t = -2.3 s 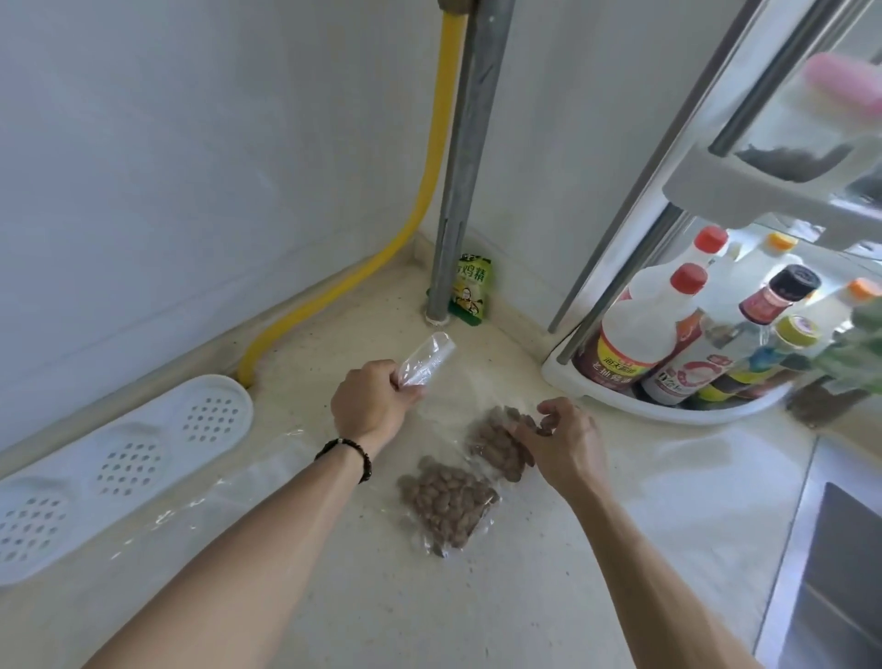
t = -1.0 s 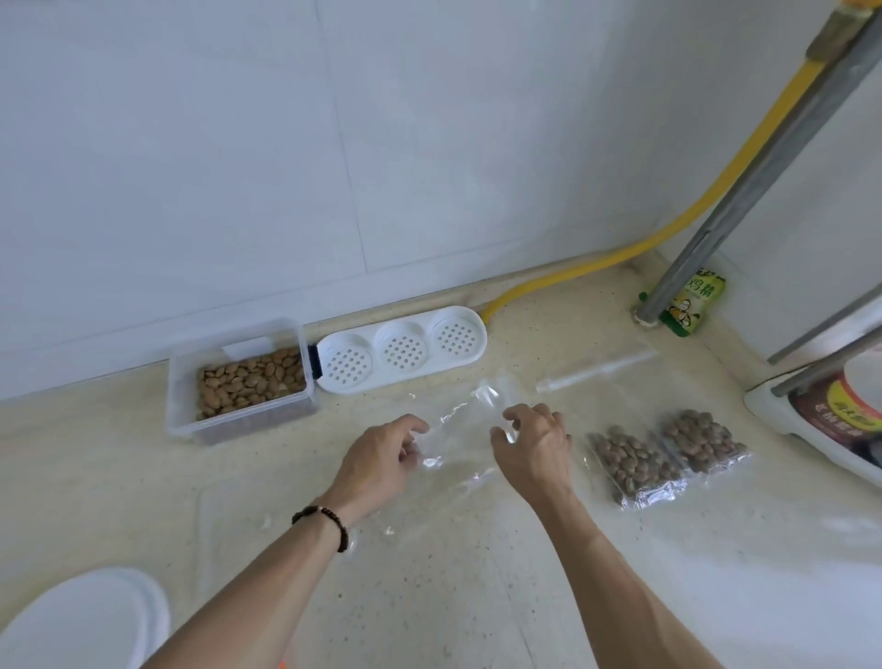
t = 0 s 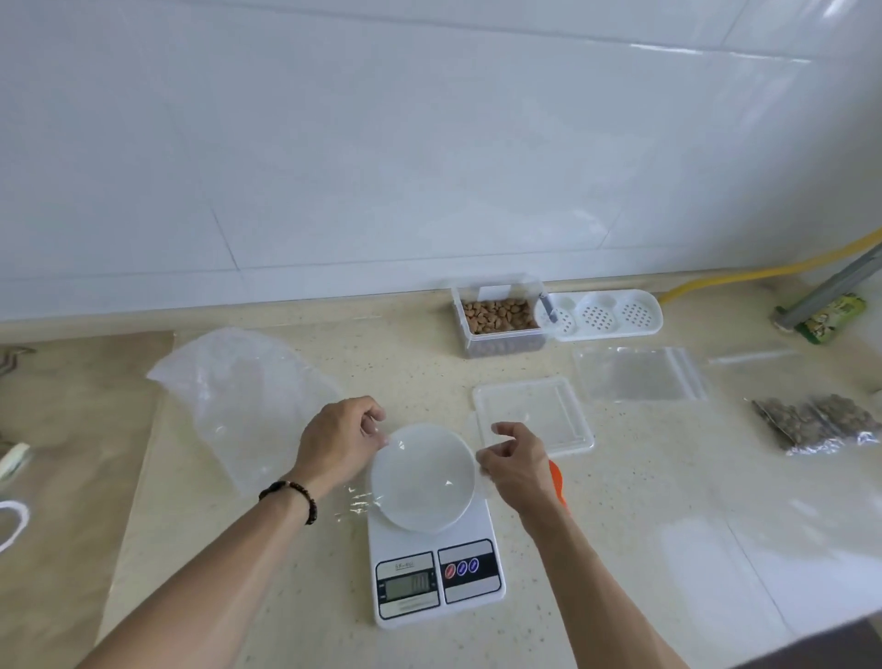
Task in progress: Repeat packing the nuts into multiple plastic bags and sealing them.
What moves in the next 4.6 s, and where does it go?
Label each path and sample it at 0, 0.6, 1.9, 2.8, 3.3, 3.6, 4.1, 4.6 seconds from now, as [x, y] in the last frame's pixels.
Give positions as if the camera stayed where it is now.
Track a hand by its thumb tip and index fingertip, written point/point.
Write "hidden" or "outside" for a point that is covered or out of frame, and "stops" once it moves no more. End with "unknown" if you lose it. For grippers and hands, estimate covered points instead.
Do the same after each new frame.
orange plastic spoon: [555, 480] [555, 480] [555, 480] [564, 511] [553, 450] [506, 421] [519, 359] [547, 311]
clear zip plastic bag: [416, 476] [414, 473] [414, 473] [414, 473] [414, 473] [424, 471] [456, 424] [467, 368]
left hand: [387, 436]/[382, 422] [391, 545]/[375, 513] [409, 626]/[367, 536] [511, 526]/[484, 453] [481, 434]/[460, 389] [447, 415]/[435, 392] [452, 368]/[460, 380] [410, 338]/[416, 356]
right hand: [483, 454]/[494, 427] [488, 528]/[500, 502] [468, 613]/[471, 556] [582, 532]/[593, 531] [559, 473]/[560, 477] [488, 449]/[489, 456] [510, 397]/[504, 401] [533, 349]/[529, 347]

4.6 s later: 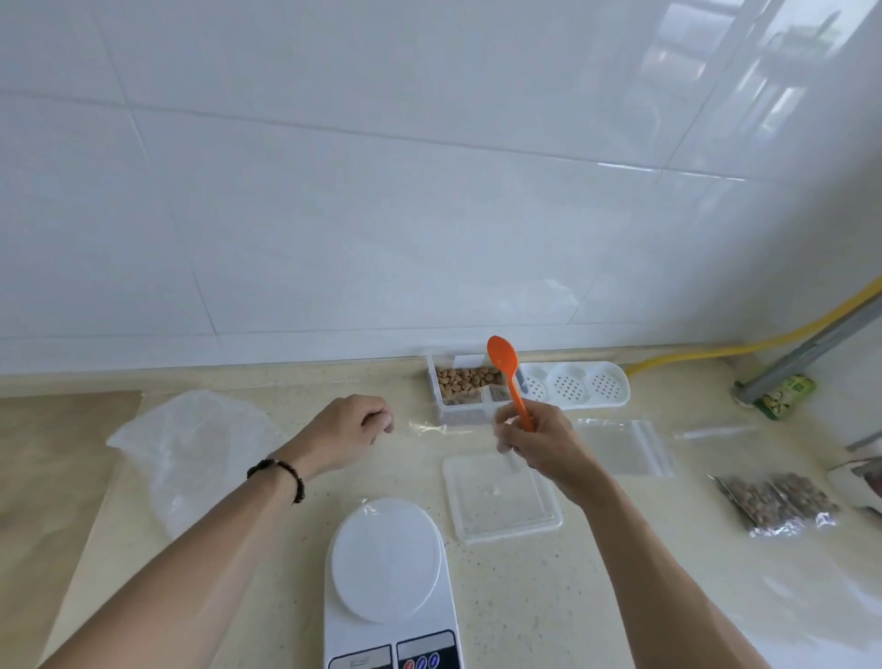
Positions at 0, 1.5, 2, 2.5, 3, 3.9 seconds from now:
orange plastic spoon: [515, 390] [510, 383] [518, 389] [496, 349] [523, 370] [530, 355]
clear zip plastic bag: [434, 448] [422, 398] [436, 386] [456, 378] [439, 378] [455, 374]
left hand: [381, 413]/[386, 432] [441, 419]/[422, 356] [450, 404]/[432, 343] [469, 391]/[446, 335] [450, 396]/[425, 337] [463, 389]/[441, 333]
right hand: [500, 430]/[496, 428] [532, 372]/[530, 373] [539, 384]/[540, 384] [516, 340]/[517, 339] [544, 364]/[542, 362] [556, 353]/[555, 354]

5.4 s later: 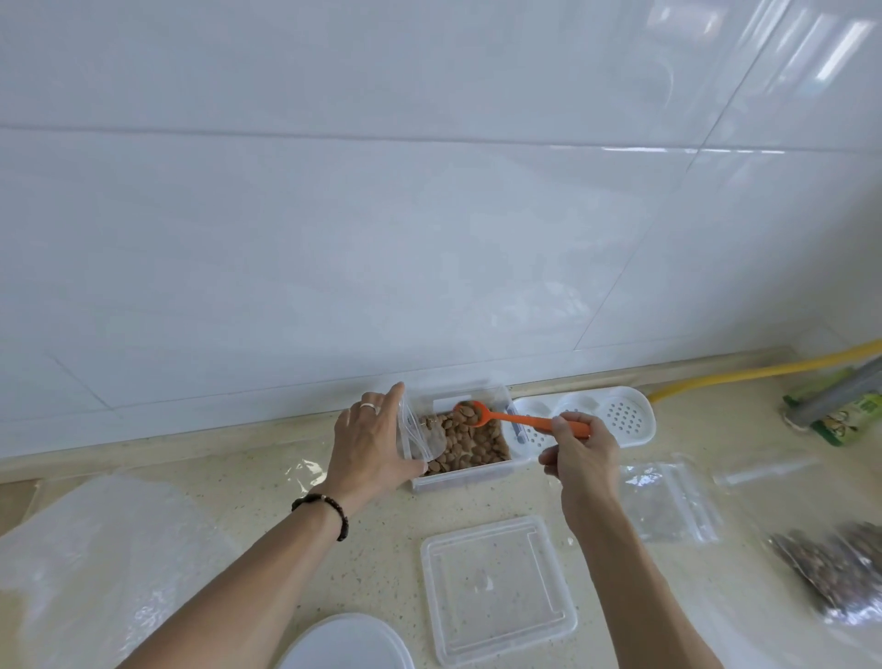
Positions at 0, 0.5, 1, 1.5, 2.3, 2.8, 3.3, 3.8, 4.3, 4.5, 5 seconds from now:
orange plastic spoon: [521, 419] [501, 397] [486, 436] [497, 438] [482, 413] [630, 542] outside outside stops
clear zip plastic bag: [416, 441] [420, 436] [391, 441] [399, 443] [427, 430] [464, 495] outside outside outside outside outside
left hand: [427, 459]/[398, 379] [438, 454]/[401, 373] [409, 466]/[375, 386] [413, 466]/[380, 387] [450, 447]/[408, 362] [510, 586]/[442, 422] outside/[511, 617] outside/[477, 632] outside [325, 667]/outside [335, 643]/[336, 606]
right hand: [561, 418]/[559, 416] [542, 395]/[541, 396] [510, 432]/[505, 434] [525, 437]/[521, 436] [522, 411]/[518, 417] [691, 589]/[702, 595] outside outside outside outside [470, 645]/[500, 606]

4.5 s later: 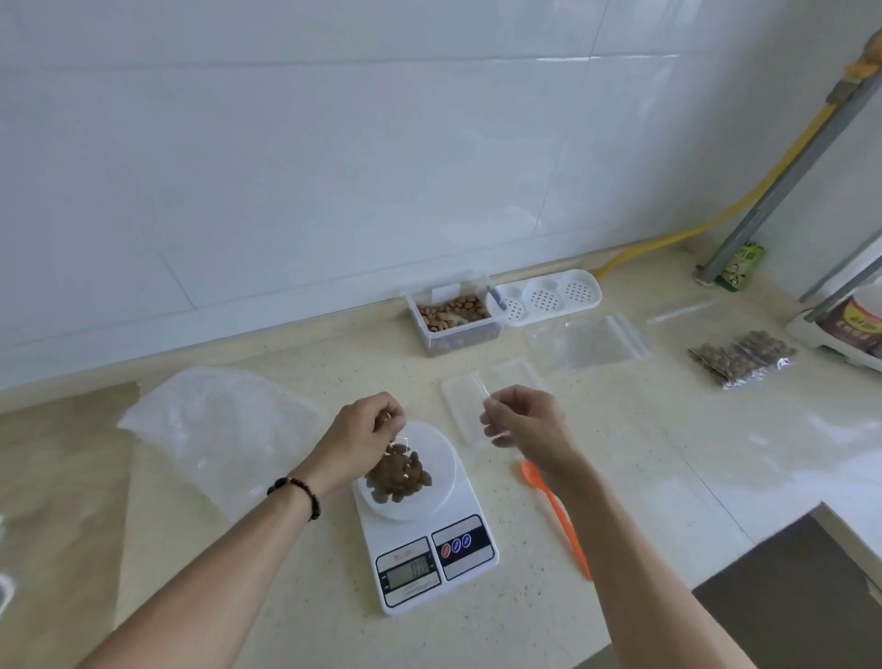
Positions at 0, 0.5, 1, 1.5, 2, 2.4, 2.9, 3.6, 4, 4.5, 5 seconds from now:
clear zip plastic bag: [425, 448] [425, 452] [425, 452] [425, 452] [425, 452] [445, 456] [429, 379] [413, 376] [421, 386] [504, 354] [664, 314]
left hand: [398, 418]/[400, 428] [399, 417]/[393, 406] [357, 512]/[338, 469] [359, 514]/[338, 467] [435, 445]/[421, 400] [474, 402]/[462, 397] [427, 327]/[426, 348] [423, 309]/[421, 330] [454, 307]/[456, 326] [508, 295]/[507, 308] [662, 265]/[664, 272]
right hand: [487, 402]/[485, 411] [487, 409]/[503, 391] [420, 455]/[429, 415] [419, 459]/[434, 418] [517, 443]/[532, 421] [504, 455]/[504, 454] [477, 376]/[472, 389] [466, 339]/[463, 349] [458, 315]/[465, 330] [565, 317]/[562, 332] [673, 341]/[674, 336]

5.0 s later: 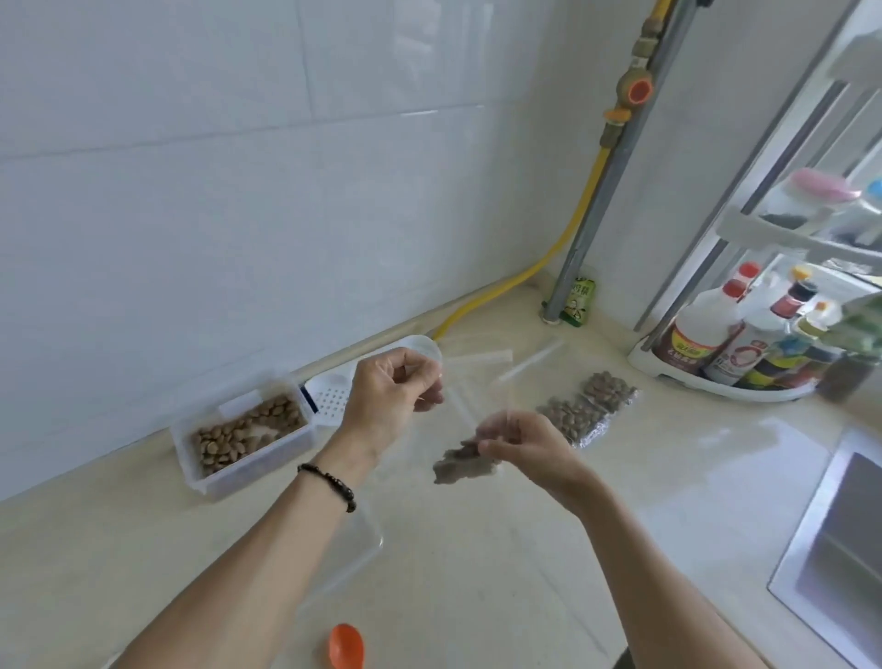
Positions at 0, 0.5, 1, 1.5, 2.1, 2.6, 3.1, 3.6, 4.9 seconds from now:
clear zip plastic bag: [458, 421] [560, 385] [548, 400] [555, 406] stops
clear zip plastic bag: [462, 379] [462, 379] [462, 379] [462, 379] [434, 427] [315, 502] outside outside outside
left hand: [436, 368]/[438, 379] [530, 358]/[521, 369] [523, 361]/[510, 366] [441, 439]/[407, 389] [411, 397]/[416, 381] [248, 502]/[244, 483] outside/[84, 663] outside outside
right hand: [477, 449]/[479, 439] [587, 384]/[601, 382] [581, 391]/[595, 388] [455, 408]/[474, 389] [482, 384]/[478, 379] [347, 472]/[345, 479] [211, 648]/[227, 615] [226, 651]/[258, 608] outside

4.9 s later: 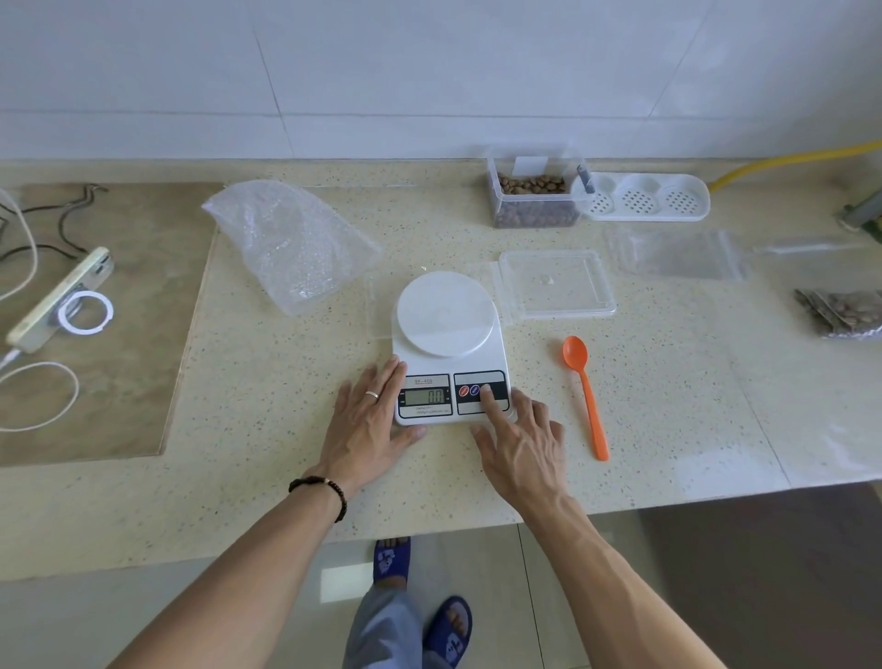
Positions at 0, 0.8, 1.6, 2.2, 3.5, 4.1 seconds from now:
orange plastic spoon: [588, 393] [584, 388] [534, 283] [514, 201] [551, 168] [562, 183]
clear zip plastic bag: [438, 301] [438, 301] [462, 288] [470, 232] [497, 156] [480, 173]
left hand: [424, 423]/[397, 358] [513, 369]/[493, 314] [483, 270]/[471, 236] [478, 193]/[479, 199] [517, 195]/[499, 140] [497, 204]/[475, 147]
right hand: [478, 421]/[486, 382] [601, 392]/[609, 405] [517, 289]/[528, 294] [512, 223]/[507, 225] [564, 179]/[552, 192] [588, 164]/[587, 163]

